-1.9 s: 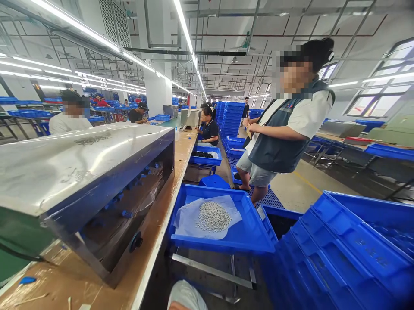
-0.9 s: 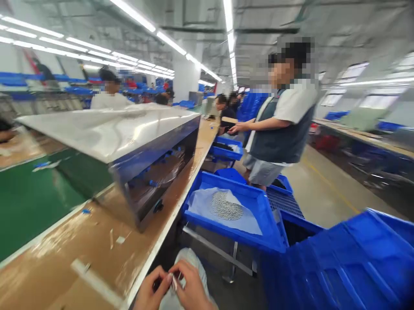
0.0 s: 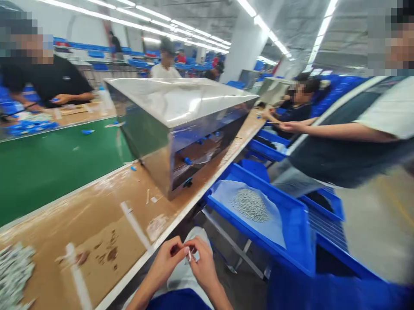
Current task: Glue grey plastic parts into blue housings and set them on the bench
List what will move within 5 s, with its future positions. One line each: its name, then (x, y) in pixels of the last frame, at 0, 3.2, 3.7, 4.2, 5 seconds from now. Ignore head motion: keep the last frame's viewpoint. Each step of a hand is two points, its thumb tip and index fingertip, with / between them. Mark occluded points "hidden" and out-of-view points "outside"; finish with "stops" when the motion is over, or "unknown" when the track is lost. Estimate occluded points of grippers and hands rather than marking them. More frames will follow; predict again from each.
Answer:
small clear glue cup: (191, 252) hidden (191, 248) (184, 247) outside
cotton swab: (189, 254) hidden hidden hidden outside
right hand: (189, 248)/(184, 249) (187, 243)/(186, 236) (184, 244)/(183, 234) (186, 253)/(183, 245) (156, 300)/(155, 289)

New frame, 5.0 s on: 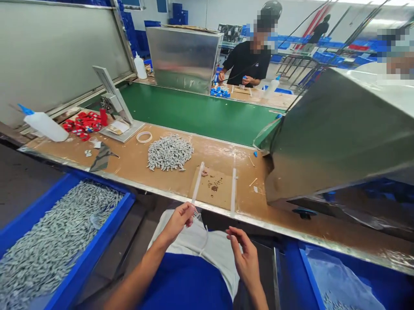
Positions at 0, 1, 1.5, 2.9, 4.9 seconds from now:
small clear glue cup: (197, 214) (216, 187) (215, 187) (230, 192) hidden
cotton swab: (194, 211) (174, 181) (175, 180) (174, 180) hidden
left hand: (197, 208)/(197, 215) (176, 182)/(177, 185) (177, 181)/(177, 184) (177, 180)/(177, 184) (163, 198)/(164, 201)
right hand: (231, 237)/(229, 231) (213, 188)/(219, 180) (214, 189)/(215, 183) (224, 189)/(228, 185) unknown

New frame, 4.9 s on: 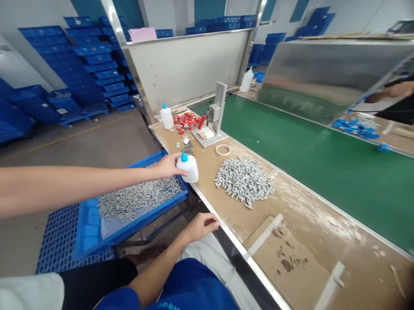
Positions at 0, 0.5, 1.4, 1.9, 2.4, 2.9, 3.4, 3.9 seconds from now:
white glue bottle with blue nozzle: (188, 169) (202, 165) (199, 173) (209, 174) (250, 224) (278, 248) (283, 250) (284, 249)
left hand: (221, 224)/(219, 227) (201, 182)/(193, 173) (187, 172)/(205, 174) (210, 179)/(210, 167) (236, 228)/(238, 210) (253, 241)/(257, 227) (259, 244)/(261, 229) (261, 243)/(263, 226)

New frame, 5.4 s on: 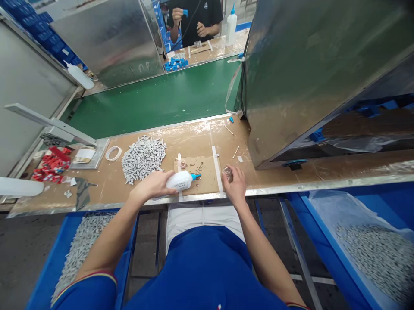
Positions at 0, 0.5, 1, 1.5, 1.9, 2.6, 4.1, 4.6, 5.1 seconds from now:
white glue bottle with blue nozzle: (180, 181) (178, 185) (172, 187) (157, 189) (144, 191) (144, 188) (171, 178) stops
small clear glue cup: (228, 173) (228, 173) (227, 173) (207, 177) (196, 178) stops
left hand: (177, 191)/(173, 181) (174, 195)/(172, 183) (169, 197)/(168, 183) (158, 197)/(158, 184) (144, 199)/(145, 187) (145, 197)/(144, 186) (164, 186)/(163, 176) stops
right hand: (225, 173)/(225, 167) (225, 173)/(225, 167) (224, 173)/(225, 167) (203, 177)/(203, 170) (194, 179)/(193, 173) (194, 179)/(192, 174) (228, 172)/(227, 169) stops

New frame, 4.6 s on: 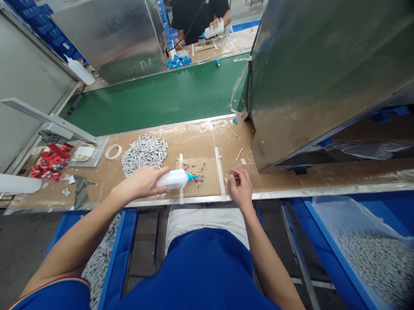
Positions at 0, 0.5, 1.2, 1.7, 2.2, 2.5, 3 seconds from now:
white glue bottle with blue nozzle: (173, 179) (174, 179) (174, 179) (173, 180) (173, 180) (173, 180) (156, 189)
left hand: (167, 188)/(166, 177) (168, 187)/(167, 176) (168, 188)/(166, 176) (167, 188)/(166, 176) (167, 188)/(166, 176) (167, 189)/(165, 180) (154, 197)/(157, 182)

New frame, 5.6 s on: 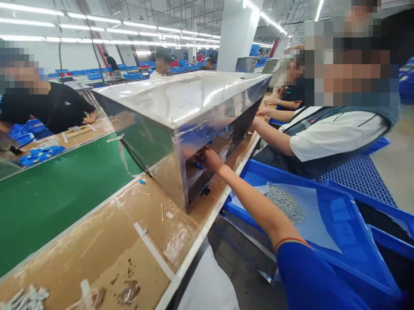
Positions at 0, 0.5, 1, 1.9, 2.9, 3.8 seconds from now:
blue plastic housing: hidden hidden (193, 244) (162, 250) outside (141, 309)

